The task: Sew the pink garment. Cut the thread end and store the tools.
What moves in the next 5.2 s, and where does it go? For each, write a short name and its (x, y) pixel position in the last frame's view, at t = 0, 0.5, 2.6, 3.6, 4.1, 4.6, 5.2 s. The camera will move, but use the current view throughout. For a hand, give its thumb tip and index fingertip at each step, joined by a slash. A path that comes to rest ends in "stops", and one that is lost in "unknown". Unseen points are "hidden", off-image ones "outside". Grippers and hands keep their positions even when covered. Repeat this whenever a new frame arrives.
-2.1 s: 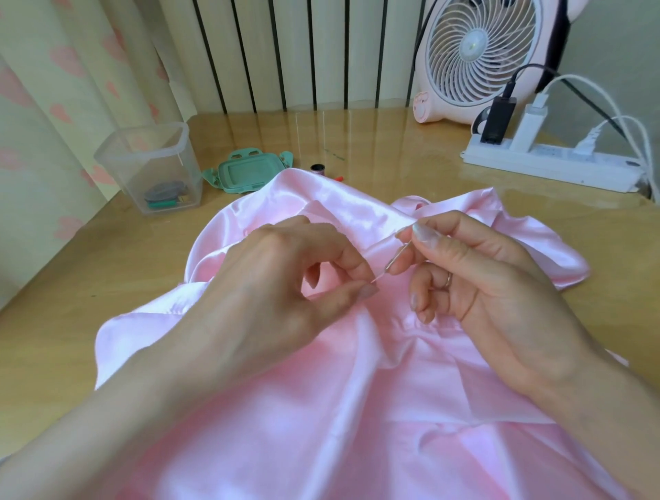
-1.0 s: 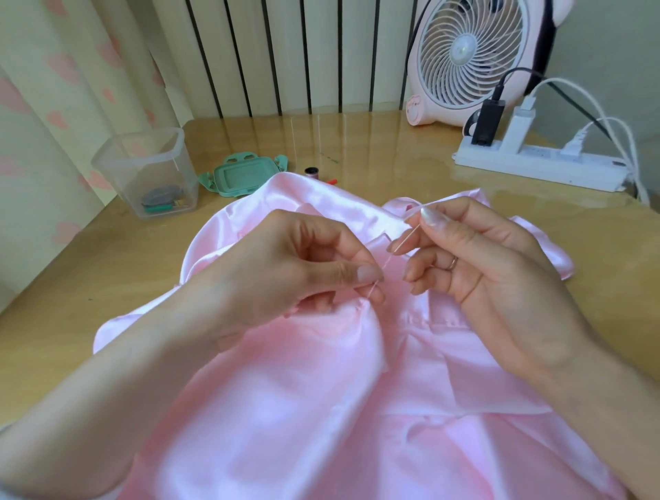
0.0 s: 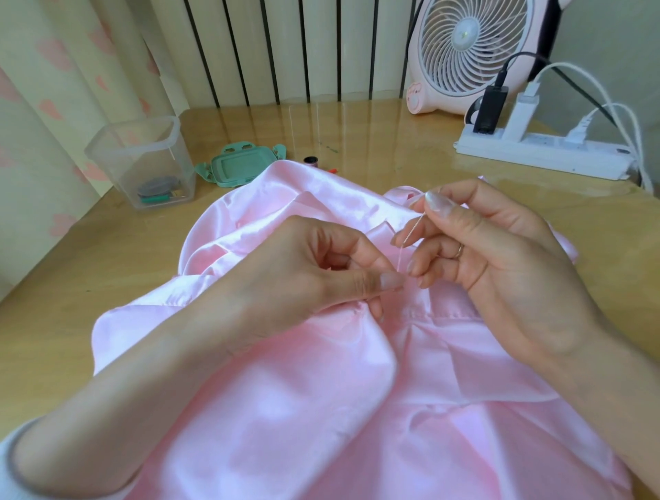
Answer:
pink satin garment: (345, 361) (348, 361) (340, 223) (322, 261) (328, 293) (335, 302) (336, 309)
red-handled seam ripper: (333, 171) (333, 171) (333, 171) (384, 157) (387, 240) (391, 241) (391, 244)
left hand: (406, 288)/(399, 296) (416, 292)/(401, 302) (353, 233)/(352, 244) (341, 232)/(346, 206) (354, 249)/(371, 207) (354, 259)/(372, 215) (355, 248)/(370, 232)
right hand: (434, 209)/(416, 217) (434, 206)/(420, 217) (354, 217)/(370, 205) (355, 175)/(363, 165) (387, 251)/(381, 248) (383, 260)/(383, 243) (375, 272)/(388, 251)

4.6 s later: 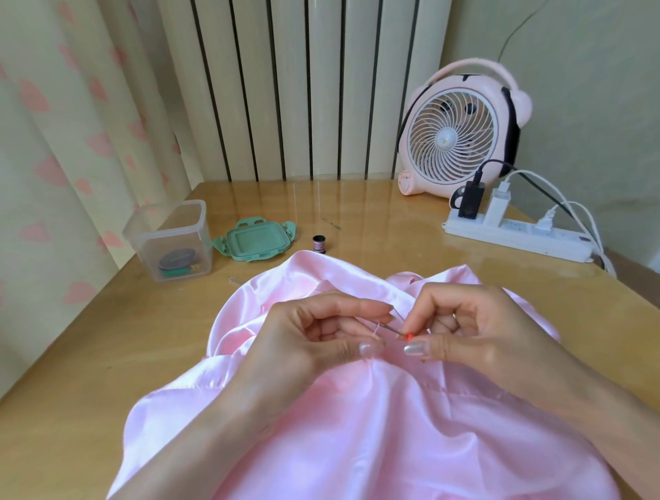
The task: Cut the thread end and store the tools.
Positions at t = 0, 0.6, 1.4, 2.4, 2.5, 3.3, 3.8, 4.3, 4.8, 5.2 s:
pink satin garment: (366, 397) (366, 403) (363, 402) (367, 402) (369, 402) (358, 365) (367, 383) (388, 428) (400, 440) (400, 443)
red-handled seam ripper: (407, 337) (406, 340) (396, 350) (412, 322) (412, 320) (350, 253) (343, 257) stops
left hand: (380, 357)/(391, 316) (380, 346)/(390, 330) (368, 367)/(381, 357) (382, 363)/(395, 335) (380, 365)/(397, 334) (376, 357)/(377, 353) (371, 342)/(367, 346) (345, 417)/(312, 379) (354, 314)/(320, 307) (353, 339)/(340, 341)
right hand: (404, 357)/(402, 341) (395, 366)/(407, 348) (388, 373)/(389, 350) (395, 348)/(365, 312) (390, 337)/(359, 314) (333, 258)/(340, 253) (345, 228)/(346, 219) (423, 398)/(422, 343) (490, 289)/(491, 307) (483, 372)/(518, 369)

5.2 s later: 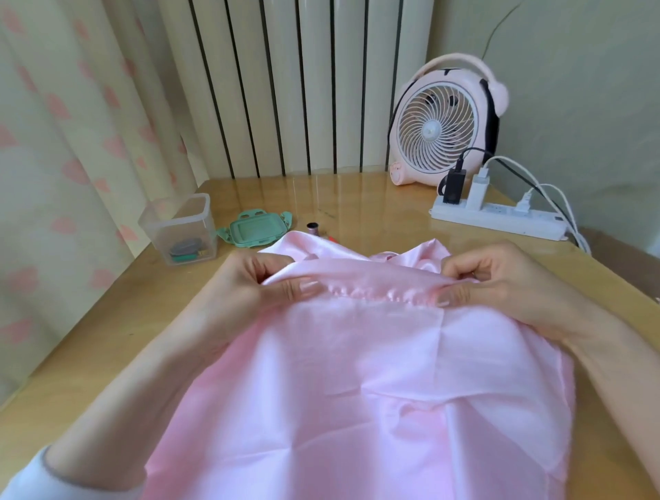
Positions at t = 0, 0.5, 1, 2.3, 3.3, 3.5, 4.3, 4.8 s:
pink satin garment: (361, 371) (359, 371) (346, 378) (344, 384) (340, 383) (340, 382) (334, 387) (336, 389)
left hand: (322, 290)/(316, 297) (316, 284)/(289, 306) (332, 276)/(336, 308) (329, 322)/(307, 323) (314, 319)/(309, 330) (338, 330)/(328, 331) (295, 338)/(294, 343) (283, 311)/(253, 321)
right hand: (429, 316)/(458, 313) (419, 286)/(440, 299) (329, 320)/(366, 311) (353, 323)/(367, 320) (358, 322)/(382, 341) (362, 323)/(374, 341) (428, 347)/(428, 338) (442, 312)/(485, 313)

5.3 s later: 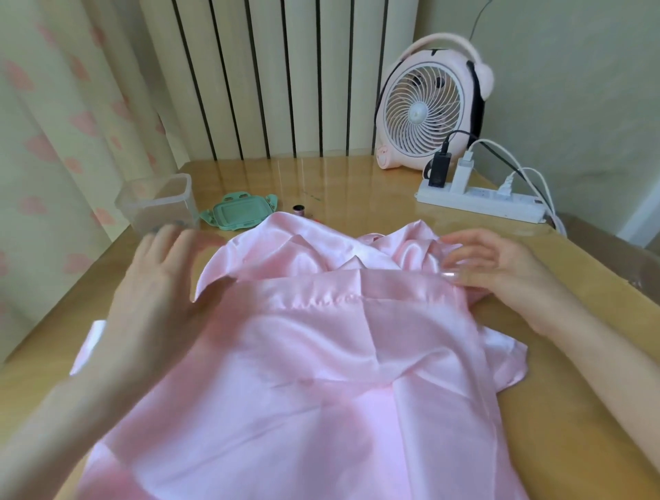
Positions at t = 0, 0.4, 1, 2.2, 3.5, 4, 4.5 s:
pink satin garment: (315, 361) (322, 361) (324, 366) (325, 375) hidden hidden (329, 386)
left hand: (241, 274)/(222, 252) (326, 360)/(299, 298) (291, 313)/(286, 302) (304, 352)/(288, 325) unknown
right hand: (441, 280)/(438, 246) (359, 355)/(349, 301) (402, 313)/(398, 275) (334, 334)/(331, 327) unknown

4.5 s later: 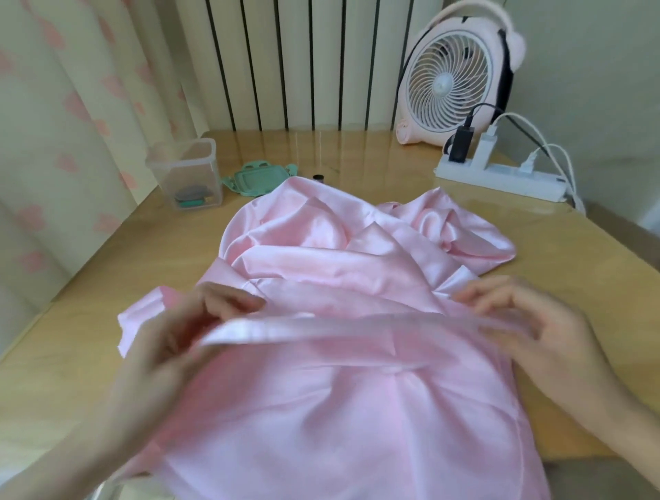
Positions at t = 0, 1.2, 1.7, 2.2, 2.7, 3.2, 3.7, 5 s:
pink satin garment: (345, 340) (331, 298) (334, 290) (339, 288) stops
red-handled seam ripper: (335, 189) (335, 189) (335, 189) (339, 193) (342, 196) (344, 199) (311, 185) (340, 177)
small clear plastic cap: hidden hidden (250, 207) (250, 207) (263, 205) (276, 202) (287, 200) (291, 202)
left hand: (247, 332)/(248, 339) (268, 219)/(268, 240) (313, 302)/(321, 241) (323, 314)/(338, 253) (292, 205)/(279, 190) (284, 194)/(279, 215) (288, 209)/(289, 212) (292, 209)/(290, 215)
right hand: (458, 319)/(459, 327) (420, 219)/(428, 230) (335, 298)/(314, 246) (265, 203)/(272, 196) (277, 201)/(280, 196) (333, 195)/(342, 189) (314, 180)/(313, 179) (333, 199)/(329, 186)

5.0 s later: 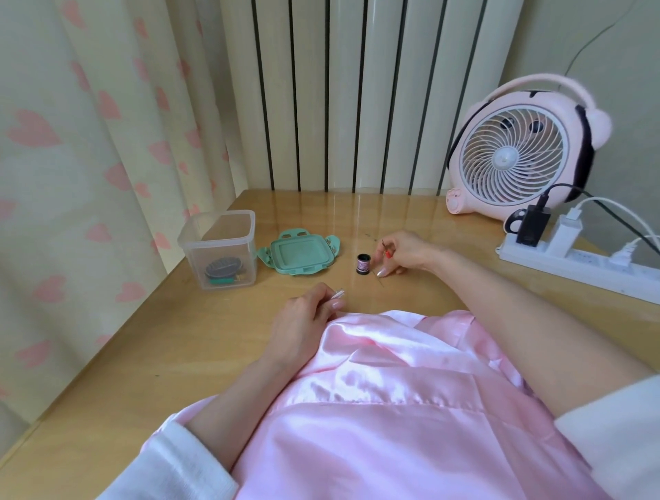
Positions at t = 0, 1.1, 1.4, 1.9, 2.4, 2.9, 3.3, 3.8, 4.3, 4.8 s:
red-handled seam ripper: (389, 254) (358, 248) (356, 249) (358, 243) (357, 249) (354, 255) (360, 267) (357, 270) (354, 275) (348, 281)
left hand: (336, 299)/(334, 309) (341, 298)/(337, 303) (342, 300)/(338, 305) (342, 300)/(339, 305) (344, 301)/(341, 304) (343, 299)/(339, 303) (342, 300)/(339, 304) (342, 300)/(342, 305) (343, 300)/(343, 306) (343, 292)/(347, 301)
right hand: (379, 279)/(376, 265) (354, 244)/(360, 245) (348, 244)/(353, 248) (344, 244)/(349, 243) (343, 247)/(346, 246) (338, 267)/(332, 268) (368, 270)/(364, 268) (363, 267)/(357, 267) (359, 273)/(354, 271) (355, 283)/(353, 277)

